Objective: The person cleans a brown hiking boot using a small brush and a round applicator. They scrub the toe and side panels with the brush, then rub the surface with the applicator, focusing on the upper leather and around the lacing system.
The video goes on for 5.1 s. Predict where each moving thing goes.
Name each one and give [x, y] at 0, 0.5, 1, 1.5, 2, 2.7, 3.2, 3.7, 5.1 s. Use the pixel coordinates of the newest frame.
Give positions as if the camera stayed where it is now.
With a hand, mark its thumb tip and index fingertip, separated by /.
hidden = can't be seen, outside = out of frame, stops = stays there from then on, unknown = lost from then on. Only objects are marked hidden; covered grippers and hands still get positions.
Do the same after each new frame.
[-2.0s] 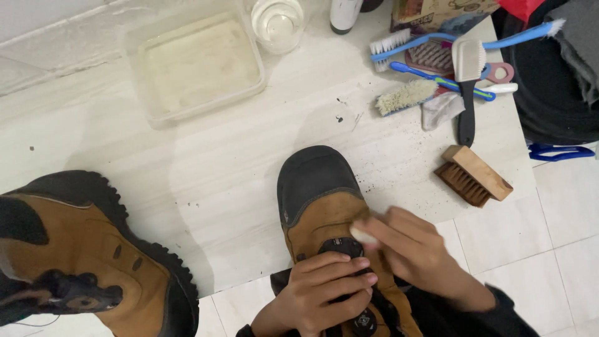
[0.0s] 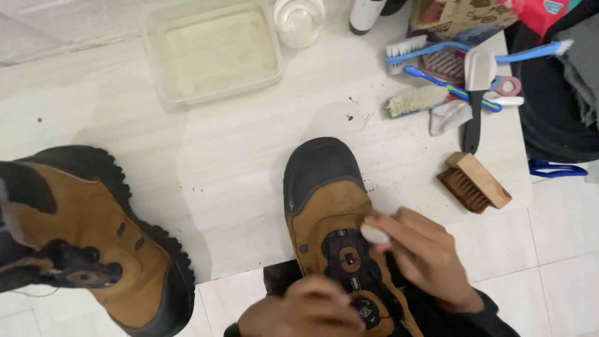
small round white applicator: [374, 233] [372, 233] [382, 241] [388, 245] [385, 246] [358, 222] [371, 220] [378, 235] [376, 243]
left hand: outside [386, 332]/[400, 333] [384, 332]/[395, 330] [390, 324]/[401, 319] [383, 330]/[399, 320] [387, 320]/[393, 328] [384, 325]/[399, 318] [383, 333]/[397, 326] [379, 330]/[393, 319]
right hand: [378, 236]/[370, 214] [385, 232]/[365, 218] [393, 241]/[372, 225] [398, 244]/[381, 230] [396, 240]/[377, 230] [372, 218]/[354, 207] [381, 220]/[366, 204] [384, 234]/[372, 216] [389, 238]/[367, 226]

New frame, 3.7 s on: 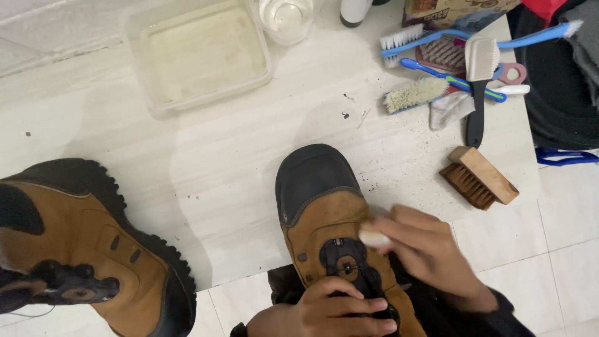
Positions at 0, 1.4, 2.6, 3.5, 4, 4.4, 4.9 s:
brown hiking boot with black toe cap: [338, 243] [336, 245] [338, 246] [339, 247] [345, 250] [345, 252] [353, 263]
small round white applicator: [374, 237] [371, 246] [342, 226] [355, 225] [363, 215] [428, 167] [434, 169]
left hand: outside/[394, 334] outside/[389, 327] outside/[396, 326] outside/[397, 328] outside outside outside
right hand: [380, 236]/[365, 219] [385, 241]/[359, 230] [362, 219]/[338, 216] [374, 218]/[348, 214] [380, 214]/[359, 208] [434, 172]/[439, 152] [467, 184]/[487, 171]

